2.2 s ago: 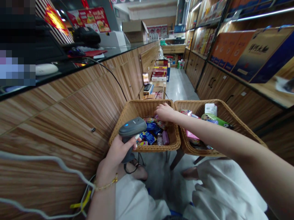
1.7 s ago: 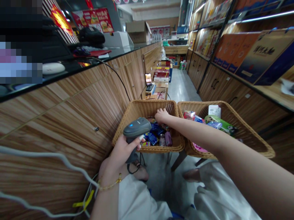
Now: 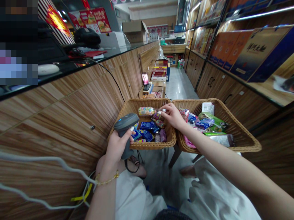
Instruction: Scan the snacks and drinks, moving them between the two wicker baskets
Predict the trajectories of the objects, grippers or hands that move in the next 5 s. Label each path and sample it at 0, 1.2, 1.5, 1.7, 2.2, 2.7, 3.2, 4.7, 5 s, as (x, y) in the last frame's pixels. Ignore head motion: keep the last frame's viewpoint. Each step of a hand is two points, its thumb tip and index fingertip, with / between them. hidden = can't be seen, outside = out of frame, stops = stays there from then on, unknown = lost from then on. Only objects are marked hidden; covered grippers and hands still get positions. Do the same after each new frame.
clear bottle of pastel candies: (148, 112) (186, 102) (214, 122) stops
blue snack packet: (148, 126) (148, 126) (148, 126) (148, 126) (148, 126) (141, 125) (144, 119) (152, 113) (151, 113)
right hand: (158, 113)/(158, 111) (199, 94)/(200, 99) (199, 102)/(200, 102) (177, 106)/(175, 106) (149, 127)/(148, 124) (150, 128)/(148, 122) (153, 120)/(151, 117) (157, 116)/(155, 112) (157, 115)/(155, 112)

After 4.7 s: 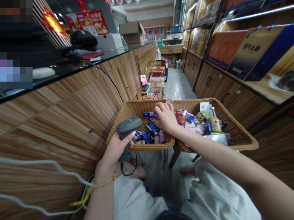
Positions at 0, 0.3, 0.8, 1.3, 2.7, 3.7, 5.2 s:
blue snack packet: (150, 115) (149, 115) (181, 107) (189, 116) stops
colorful candy container with narrow neck: (157, 125) (157, 125) (157, 125) (157, 125) (151, 117) (151, 113) (149, 115)
right hand: (156, 117)/(153, 113) (155, 117)/(153, 113) (182, 103)/(183, 98) (158, 120)/(159, 117) (151, 120)/(151, 114) (153, 119)/(150, 108) (155, 120)/(152, 111)

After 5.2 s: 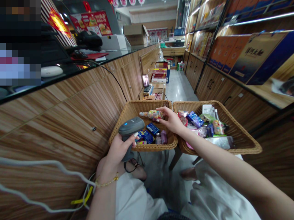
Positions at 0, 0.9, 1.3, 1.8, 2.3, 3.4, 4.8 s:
colorful candy container with narrow neck: (153, 115) (169, 106) (207, 119) stops
small pink-label candy bottle: (156, 118) (156, 118) (156, 118) (156, 118) (148, 116) (149, 119) (151, 115)
right hand: (158, 120)/(156, 112) (176, 112)/(174, 101) (200, 108)/(200, 103) (153, 117)/(150, 118) (153, 119)/(151, 123) (154, 121)/(151, 117) (156, 118)/(152, 113)

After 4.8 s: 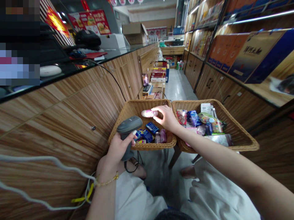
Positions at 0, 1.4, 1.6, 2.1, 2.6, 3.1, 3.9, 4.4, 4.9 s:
gray barcode scanner: (129, 128) (129, 128) (129, 128) (128, 128) (129, 128) (129, 128) (111, 135) (110, 135) (116, 135)
small pink-label candy bottle: (149, 114) (150, 113) (151, 112) (151, 113) (151, 113) (175, 104) (183, 116) (187, 123) (187, 123)
small clear white-label candy jar: hidden hidden hidden hidden hidden hidden (133, 123) (132, 123) (140, 113)
left hand: (136, 132)/(135, 137) (137, 131)/(135, 135) (137, 132)/(134, 135) (137, 132)/(135, 135) (137, 132)/(135, 136) (136, 132)/(135, 135) (120, 139)/(121, 141) (119, 139)/(121, 141) (124, 140)/(124, 143)
right hand: (155, 117)/(151, 112) (156, 117)/(152, 112) (156, 116)/(152, 111) (157, 117)/(152, 112) (157, 117)/(152, 112) (178, 106)/(177, 100) (140, 127)/(137, 123) (130, 128)/(134, 119) (141, 111)/(141, 109)

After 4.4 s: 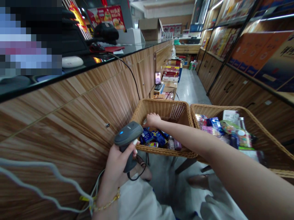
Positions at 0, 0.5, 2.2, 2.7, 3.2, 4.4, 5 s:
gray barcode scanner: (128, 136) (136, 136) (145, 138) (140, 139) (135, 139) (139, 142) (147, 143)
small clear white-label candy jar: (146, 122) (160, 113) (168, 119) (189, 107) (229, 123) stops
dark blue snack packet: (164, 133) (164, 133) (164, 133) (164, 133) (164, 133) (162, 123) (164, 121)
left hand: (139, 142)/(138, 143) (144, 143)/(143, 146) (156, 145)/(154, 148) unknown
right hand: (143, 127)/(148, 118) (161, 111)/(160, 109) (169, 131)/(167, 109) (188, 119)/(192, 96) (184, 123)/(180, 109) (165, 134)/(157, 112) (166, 131)/(160, 110)

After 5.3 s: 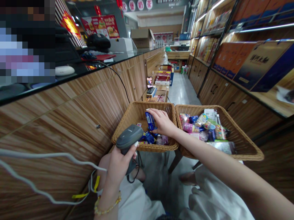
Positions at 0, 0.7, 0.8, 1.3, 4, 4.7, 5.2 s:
gray barcode scanner: (129, 139) (129, 139) (129, 139) (131, 139) (121, 140) (130, 139) (129, 140)
dark blue snack packet: (150, 121) (151, 120) (151, 120) (151, 120) (200, 126) stops
blue and yellow snack packet: (150, 138) (150, 138) (150, 138) (150, 138) (145, 122) (151, 120) (152, 119)
left hand: (138, 143)/(136, 149) (138, 143)/(135, 148) (138, 143)/(135, 148) (139, 144)/(136, 149) (129, 143)/(128, 147) (138, 144)/(136, 149) (136, 145)/(134, 150)
right hand: (153, 130)/(146, 111) (153, 129)/(146, 110) (153, 129)/(146, 110) (152, 129)/(146, 110) (152, 130)/(138, 111) (156, 128)/(147, 110) (157, 127)/(147, 110)

